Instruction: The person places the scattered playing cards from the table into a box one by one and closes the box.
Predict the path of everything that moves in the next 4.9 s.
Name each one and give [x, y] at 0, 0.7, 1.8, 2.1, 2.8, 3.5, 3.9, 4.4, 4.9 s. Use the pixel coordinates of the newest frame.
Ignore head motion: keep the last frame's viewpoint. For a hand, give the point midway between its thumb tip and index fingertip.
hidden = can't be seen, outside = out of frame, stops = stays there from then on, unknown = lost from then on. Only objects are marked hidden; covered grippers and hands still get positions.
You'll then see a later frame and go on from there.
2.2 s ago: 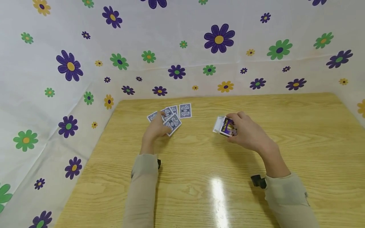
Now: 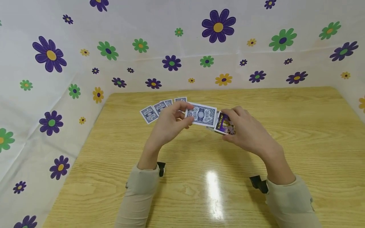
blue-backed playing card: [201, 115] [202, 116] [205, 117] [209, 118] [213, 118] hidden hidden hidden hidden
left hand: [187, 115] [188, 116] [190, 113] [194, 114] [205, 117] [211, 123] [217, 126] [219, 127] [218, 125]

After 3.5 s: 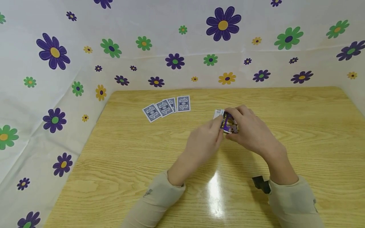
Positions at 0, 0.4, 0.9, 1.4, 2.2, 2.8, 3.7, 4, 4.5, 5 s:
blue-backed playing card: [152, 113] [152, 113] [152, 113] [152, 113] [152, 113] [152, 113] [152, 113] [151, 113] [151, 122] [150, 131]
left hand: [214, 122] [220, 126] [223, 127] [221, 125] [219, 126] [219, 126] [152, 104] [149, 111] [146, 119] [143, 126]

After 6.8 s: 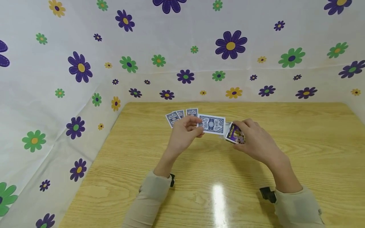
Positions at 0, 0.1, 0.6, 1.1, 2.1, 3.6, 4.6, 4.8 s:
blue-backed playing card: [211, 125] [213, 125] [214, 124] [213, 124] [216, 129] [221, 129] hidden hidden
left hand: [196, 125] [197, 126] [199, 126] [198, 126] [201, 125] [206, 126] [220, 135] [220, 135]

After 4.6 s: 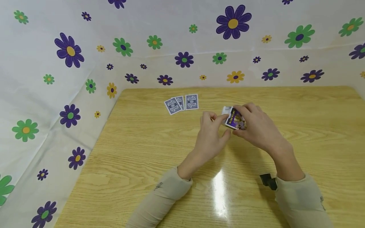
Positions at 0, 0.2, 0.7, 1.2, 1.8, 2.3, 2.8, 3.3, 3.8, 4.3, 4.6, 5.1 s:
blue-backed playing card: [173, 106] [173, 106] [173, 106] [179, 101] [173, 107] [171, 119] [179, 126] [185, 120] [199, 115] [206, 112] [208, 112] [211, 114]
left hand: [220, 123] [220, 123] [215, 122] [177, 102] [167, 108] [166, 115] [170, 120] [177, 112] [187, 111] [194, 111] stops

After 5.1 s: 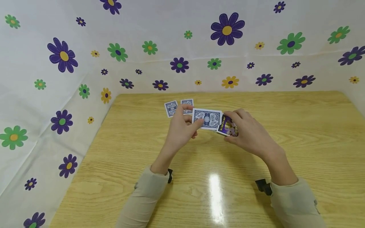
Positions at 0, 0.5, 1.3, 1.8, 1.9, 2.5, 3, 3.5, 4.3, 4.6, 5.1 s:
blue-backed playing card: [207, 119] [208, 120] [214, 120] [217, 120] [218, 120] hidden hidden hidden hidden hidden hidden
blue-backed playing card: [172, 108] [172, 108] [172, 108] [172, 108] [172, 108] [172, 108] [172, 108] [172, 108] [172, 111] [169, 118] [169, 128]
left hand: [192, 114] [192, 114] [200, 117] [207, 121] [208, 123] [212, 128] [215, 130] [206, 119] [166, 115] [163, 118] [162, 124]
right hand: [217, 126] [217, 126] [217, 126] [217, 125] [218, 125] [218, 125] [218, 125] [220, 124] stops

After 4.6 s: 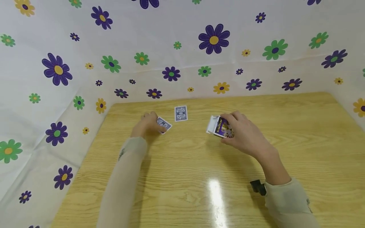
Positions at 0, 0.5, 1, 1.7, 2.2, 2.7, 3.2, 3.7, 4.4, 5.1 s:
blue-backed playing card: [163, 125] [164, 134] [166, 139] [177, 132] [192, 120] [196, 124] [199, 126] [199, 124] [205, 125] [208, 125]
left hand: [158, 124] [156, 131] [159, 138] [168, 127] [181, 121] [185, 125] [185, 122] [184, 120] [191, 124] [197, 128]

